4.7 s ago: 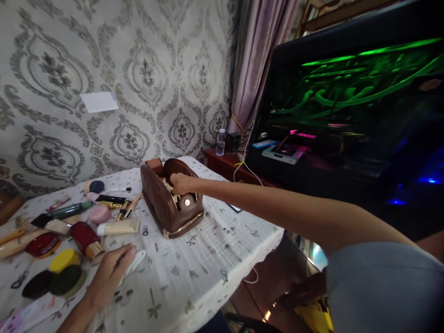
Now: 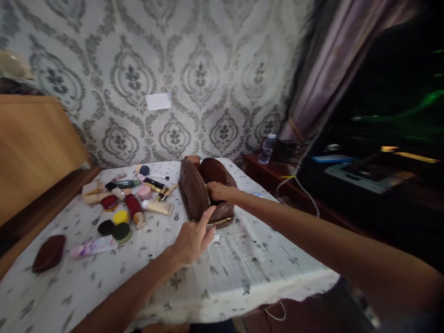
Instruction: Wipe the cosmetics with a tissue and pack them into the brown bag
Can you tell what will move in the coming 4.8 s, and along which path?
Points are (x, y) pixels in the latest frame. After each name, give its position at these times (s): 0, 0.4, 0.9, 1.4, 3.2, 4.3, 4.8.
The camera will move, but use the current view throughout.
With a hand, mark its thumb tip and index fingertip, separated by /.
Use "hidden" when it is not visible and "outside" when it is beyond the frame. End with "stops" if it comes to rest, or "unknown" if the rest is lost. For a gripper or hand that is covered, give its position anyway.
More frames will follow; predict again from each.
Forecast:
white tissue: (214, 238) (169, 230) (124, 198) hidden hidden (162, 205) (168, 205)
round pink powder compact: (92, 190) (92, 190) (92, 190) hidden hidden (168, 215) (175, 210)
left hand: (212, 227)/(213, 208) (179, 235)/(175, 228) (124, 197)/(123, 198) (102, 184)/(83, 184) unknown
right hand: (205, 198)/(206, 196) (205, 185)/(198, 186) (155, 224)/(146, 228) (150, 229)/(146, 234) (150, 220)/(147, 220) (173, 204)/(164, 203) (179, 203)/(169, 198)

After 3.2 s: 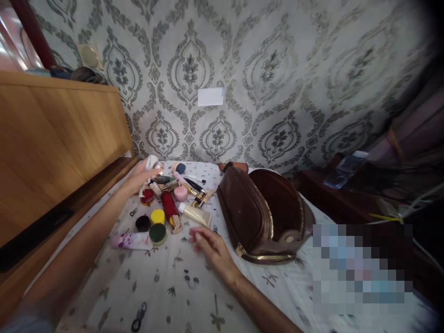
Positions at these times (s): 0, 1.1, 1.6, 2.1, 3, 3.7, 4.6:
white tissue: hidden (207, 217) (215, 220) (206, 220) (211, 229) (196, 226) (204, 216)
round pink powder compact: hidden (213, 230) (219, 226) (211, 234) (212, 238) (203, 239) (206, 230)
right hand: (195, 233)/(189, 231) (219, 218)/(211, 215) (225, 218)/(215, 209) (212, 220)/(209, 218) (208, 221)/(205, 222) (205, 234)/(200, 235) (212, 228)/(211, 222)

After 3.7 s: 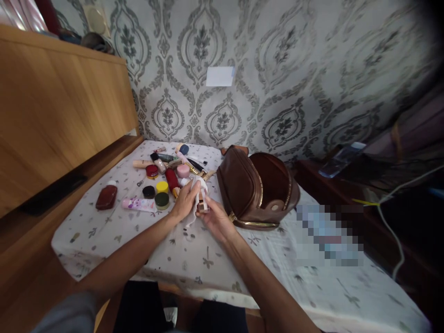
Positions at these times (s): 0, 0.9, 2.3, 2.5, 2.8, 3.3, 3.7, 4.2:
white tissue: (198, 191) (205, 184) (207, 183) (202, 183) (199, 190) (197, 192) (192, 204) (205, 184)
round pink powder compact: (203, 202) (206, 196) (209, 194) (208, 194) (209, 192) (204, 196) stops
left hand: (201, 180)/(202, 190) (204, 183)/(211, 179) (204, 186)/(210, 181) (202, 183)/(206, 183) (203, 183)/(206, 183) (201, 181)/(203, 182) (197, 179)/(197, 192) (202, 184)/(205, 183)
right hand: (205, 196)/(200, 199) (212, 193)/(211, 190) (215, 190)/(210, 188) (215, 190)/(210, 189) (212, 192)/(214, 191) (205, 197)/(202, 194) (209, 197)/(207, 192) (211, 195)/(207, 191)

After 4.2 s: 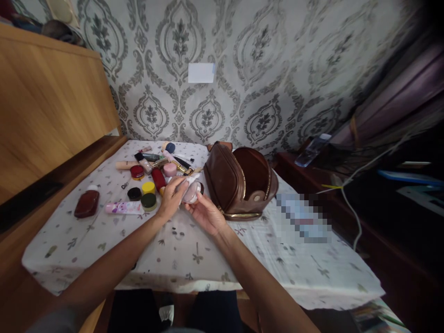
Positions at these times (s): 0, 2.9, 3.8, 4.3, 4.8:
white tissue: (191, 181) (175, 209) (184, 195) (177, 202) (190, 187)
round pink powder compact: (192, 192) (189, 193) (196, 187) (189, 196) (201, 185)
left hand: (188, 182)/(191, 180) (181, 175)/(193, 182) (197, 193)/(198, 180) (185, 180)/(192, 179) (197, 193)/(197, 179)
right hand: (196, 192)/(193, 189) (193, 190)/(192, 185) (201, 189)/(198, 188) (198, 189)/(191, 190) (202, 187)/(201, 182)

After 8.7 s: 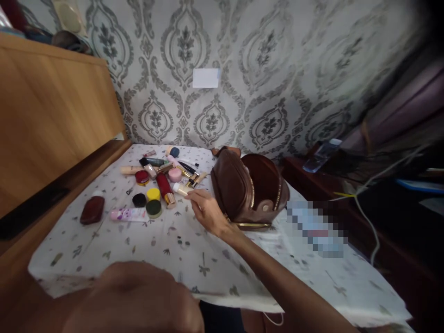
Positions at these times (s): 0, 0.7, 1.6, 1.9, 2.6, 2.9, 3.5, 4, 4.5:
white tissue: hidden hidden (172, 197) (171, 197) (169, 216) (168, 219) (129, 190) (121, 190) (112, 213)
pale pink tube: (173, 161) (173, 161) (172, 159) (178, 149) (178, 198) (176, 201) (176, 187) stops
peach beige tube: (130, 170) (130, 170) (130, 170) (130, 170) (130, 170) (130, 170) (132, 171) (132, 171) (127, 188)
cream tube with white cap: (184, 191) (177, 191) (192, 187) stops
right hand: (192, 201)/(181, 201) (182, 194)/(176, 192) (172, 163)/(176, 163) (177, 152)/(180, 150) (173, 190)/(175, 183) (173, 193)/(175, 188) (169, 193)/(168, 193) (168, 210)/(166, 197) (177, 200)/(178, 193)

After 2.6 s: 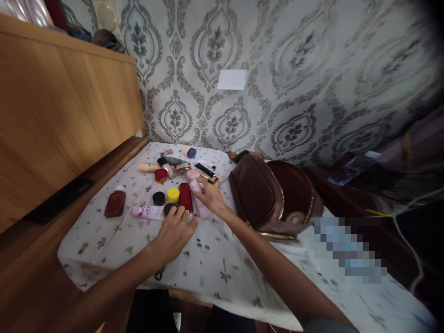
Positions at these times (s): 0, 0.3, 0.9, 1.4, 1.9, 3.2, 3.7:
white tissue: (191, 218) (189, 220) (151, 188) (142, 186) (134, 208) (191, 220) (189, 217)
pale pink tube: (199, 200) (197, 203) (200, 189) stops
red bottle with gold cap: (185, 197) (185, 197) (185, 197) (185, 196) (192, 194) (196, 196) (195, 195)
peach beige tube: (148, 167) (148, 167) (150, 168) (153, 168) (148, 185) (186, 198) (187, 199)
left hand: (188, 225)/(192, 222) (184, 227)/(189, 220) (151, 176)/(158, 167) (153, 172)/(148, 170) (155, 189)/(148, 188) (181, 220)/(193, 212) (182, 220)/(194, 207)
right hand: (194, 191)/(195, 184) (193, 194)/(194, 190) (191, 195)/(189, 194) (189, 212)/(187, 198) (199, 203)/(198, 195) (201, 203)/(200, 198) (199, 207)/(198, 199)

